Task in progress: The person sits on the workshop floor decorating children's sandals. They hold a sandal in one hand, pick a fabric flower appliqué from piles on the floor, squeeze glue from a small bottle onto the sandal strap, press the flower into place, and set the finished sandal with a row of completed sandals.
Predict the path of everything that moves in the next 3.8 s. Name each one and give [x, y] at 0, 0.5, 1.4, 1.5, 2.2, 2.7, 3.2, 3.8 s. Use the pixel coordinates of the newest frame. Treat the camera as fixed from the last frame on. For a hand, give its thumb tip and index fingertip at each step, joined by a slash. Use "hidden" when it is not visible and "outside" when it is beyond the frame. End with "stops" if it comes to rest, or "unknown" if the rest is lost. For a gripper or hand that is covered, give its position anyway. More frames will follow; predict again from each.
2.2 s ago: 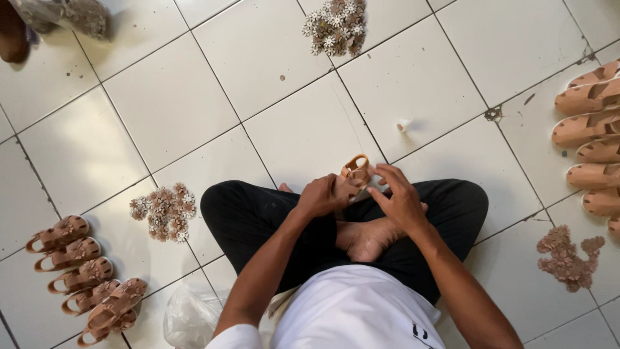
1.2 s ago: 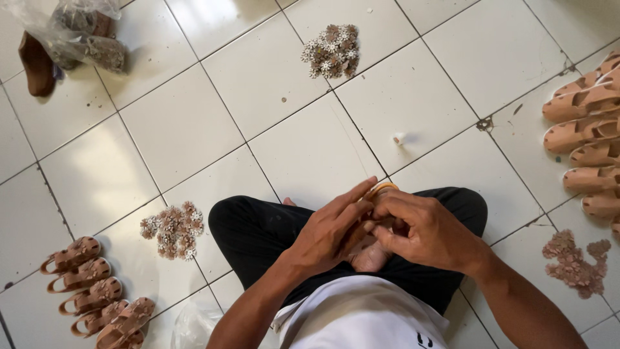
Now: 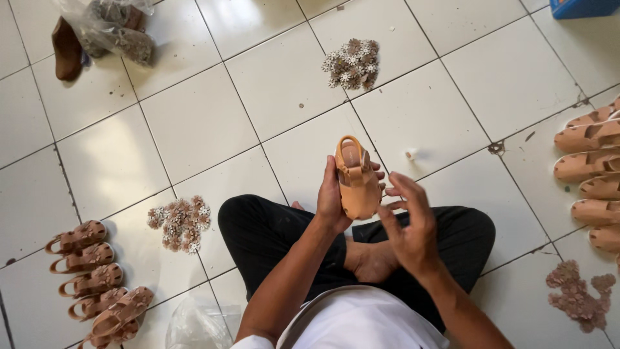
tan child's sandal: [356, 180] [327, 166] [341, 151] [340, 152] [347, 159] [348, 159] [351, 160] [354, 160]
small white glue bottle: [411, 154] [411, 154] [421, 178] [423, 184] [404, 199] stops
left hand: [329, 158]/[370, 160] [305, 150]/[341, 149] [319, 140]/[354, 138] [318, 143]/[354, 142] [320, 151]/[352, 149] [321, 152]/[351, 150] [324, 152]/[354, 151] [329, 151]/[361, 152]
right hand: [377, 203]/[391, 172] [401, 163]/[422, 150] [423, 184]/[420, 173] [427, 192]/[427, 179] [409, 205]/[416, 192] [406, 203]/[411, 190] [406, 206]/[414, 193] [412, 204]/[418, 192]

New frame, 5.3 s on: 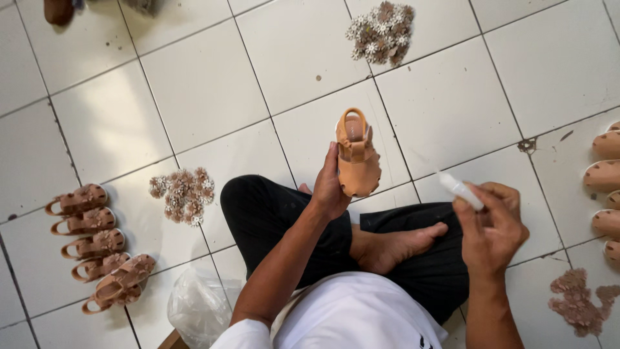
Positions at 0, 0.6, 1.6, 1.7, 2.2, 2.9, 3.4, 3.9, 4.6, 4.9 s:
tan child's sandal: [356, 155] [358, 140] [355, 155] [354, 155] [361, 160] [368, 164] [363, 160] [365, 158] [358, 161] [352, 165]
small white glue bottle: [459, 190] [443, 140] [434, 142] stops
left hand: [332, 144]/[367, 145] [335, 128]/[370, 129] [331, 141]/[365, 143] [330, 142]/[365, 145] [339, 146]/[370, 150] [347, 148]/[380, 152] [341, 143]/[378, 150] [343, 144]/[379, 146] [338, 147]/[374, 149] [337, 149]/[363, 149]
right hand: [458, 196]/[468, 185] [434, 129]/[446, 129] [376, 224]/[375, 214] [370, 225]/[373, 214] [415, 207]/[418, 199] [408, 198]/[412, 194] [390, 217]/[393, 229] [381, 223]/[388, 233] [379, 226]/[380, 217] [391, 222]/[394, 214]

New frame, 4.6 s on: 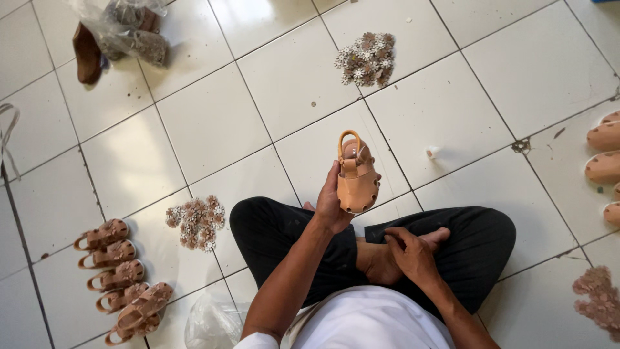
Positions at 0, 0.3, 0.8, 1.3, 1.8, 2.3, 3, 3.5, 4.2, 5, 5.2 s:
tan child's sandal: [356, 174] [352, 179] [449, 200] [516, 242] [505, 229] [472, 217] [468, 216] [469, 216] [461, 210] [427, 197] [420, 195]
pinkish-tan fabric flower: hidden hidden hidden hidden outside [585, 290] [560, 291] [557, 285] [569, 256] [457, 225] [447, 226]
left hand: [336, 163]/[371, 162] [336, 165]/[361, 164] [447, 179]/[464, 197] [522, 218]/[526, 244] [508, 205]/[518, 229] [472, 196]/[488, 216] [468, 193]/[484, 212] [469, 194]/[485, 213] [458, 190]/[480, 208] [409, 177]/[441, 191] [400, 178]/[433, 190]
right hand: [387, 239]/[388, 229] [397, 233]/[400, 224] [555, 299]/[557, 299] outside outside [602, 290]/[605, 288] [572, 291]/[579, 285] [559, 288]/[554, 275] [576, 262]/[578, 255] [469, 232]/[461, 229] [458, 232]/[450, 231]

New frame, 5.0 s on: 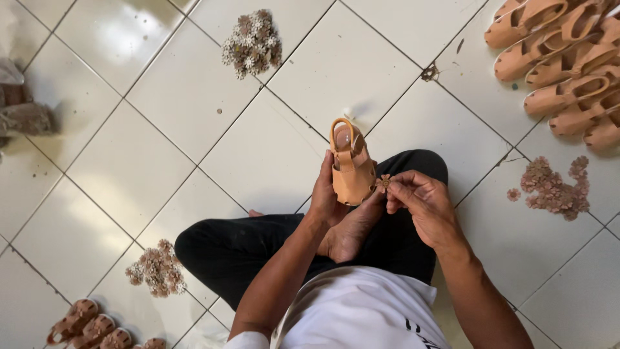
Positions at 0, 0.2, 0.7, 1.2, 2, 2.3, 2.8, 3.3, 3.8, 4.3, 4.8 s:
tan child's sandal: [352, 165] [344, 166] [339, 167] [337, 170] [345, 174] [356, 179] [365, 189] [361, 191] [362, 188] [343, 173] [337, 171]
pinkish-tan fabric flower: [384, 182] [374, 187] [346, 195] [345, 192] [351, 196] [353, 206] [359, 219] [352, 220] [354, 216] [348, 194] [343, 190]
left hand: [327, 152]/[363, 153] [318, 156]/[355, 155] [311, 162]/[342, 157] [309, 162]/[339, 158] [320, 162]/[350, 162] [333, 165]/[357, 173] [343, 170]/[355, 193] [339, 167]/[360, 185] [341, 169]/[355, 192] [317, 160]/[348, 163] [313, 162]/[343, 161]
right hand: [395, 185]/[389, 185] [384, 190]/[379, 191] [354, 198]/[358, 199] [351, 196]/[355, 198] [360, 195]/[362, 185] [357, 206]/[355, 203] [350, 223]/[359, 227] [359, 226]/[355, 228] [357, 223]/[355, 227] [350, 209]/[359, 170] [351, 206]/[352, 179]

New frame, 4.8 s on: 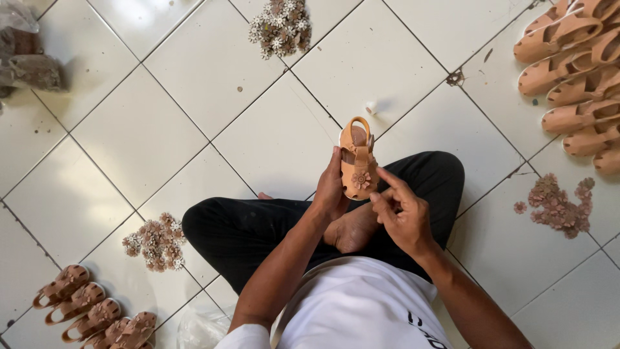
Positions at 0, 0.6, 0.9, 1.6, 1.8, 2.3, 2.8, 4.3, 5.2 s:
tan child's sandal: [357, 161] [315, 152] [305, 148] [321, 159] [324, 163] [327, 165] [329, 165] [332, 169] [314, 166]
small white glue bottle: [372, 108] [372, 108] [372, 100] [398, 151] [383, 158] [370, 163] [371, 164] [369, 163] [391, 130]
pinkish-tan fabric flower: [361, 180] [315, 171] [299, 166] [308, 181] [311, 185] [314, 189] [316, 189] [318, 190] [301, 187]
left hand: [336, 149]/[364, 152] [289, 142]/[322, 138] [282, 136]/[311, 131] [299, 150]/[329, 146] [303, 153]/[329, 148] [305, 156]/[331, 150] [306, 156]/[332, 152] [311, 160]/[335, 157] [291, 155]/[323, 150]
right hand: [371, 196]/[376, 169] [372, 132]/[386, 117] [354, 98]/[368, 85] [397, 158]/[396, 140] [380, 164]/[380, 145] [365, 169]/[364, 153] [365, 170]/[364, 155] [365, 167]/[366, 151] [385, 139]/[387, 123]

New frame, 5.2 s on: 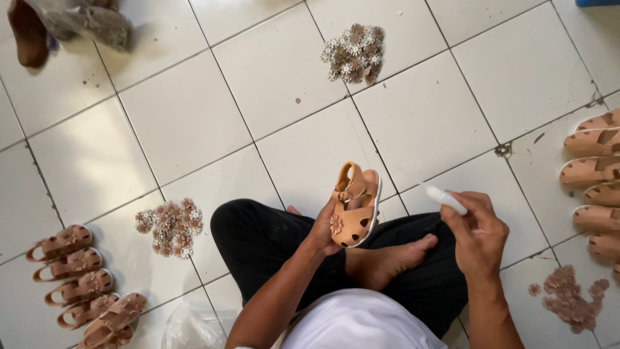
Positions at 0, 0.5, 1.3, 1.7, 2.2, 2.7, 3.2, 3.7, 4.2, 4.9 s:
tan child's sandal: [355, 207] [352, 187] [355, 202] [361, 216] [432, 258] [455, 261] [449, 253] [471, 261] [439, 245] [421, 247]
small white glue bottle: [446, 199] [426, 145] [414, 152] stops
pinkish-tan fabric flower: [336, 224] [335, 204] [337, 218] [339, 226] [411, 256] [436, 258] [429, 251] [447, 260] [413, 251] [394, 257]
pinkish-tan fabric flower: [535, 290] [535, 290] [535, 290] [535, 290] [535, 290] [531, 289] [565, 297] [559, 292] [483, 252] [438, 244]
left hand: [335, 190]/[366, 193] [333, 172]/[363, 175] [337, 186]/[366, 190] [354, 199]/[374, 208] [433, 242]/[440, 260] [460, 241]/[463, 260] [451, 236]/[458, 255] [471, 238]/[482, 256] [441, 224]/[456, 239] [414, 218]/[432, 228]
right hand: [443, 208]/[448, 194] [416, 135]/[427, 136] [406, 226]/[411, 217] [485, 271]/[495, 267] [547, 291]/[555, 295] [540, 277]/[546, 282] [579, 303]/[577, 297] [570, 303]/[575, 292] [496, 263]/[491, 256] [452, 249]/[453, 248]

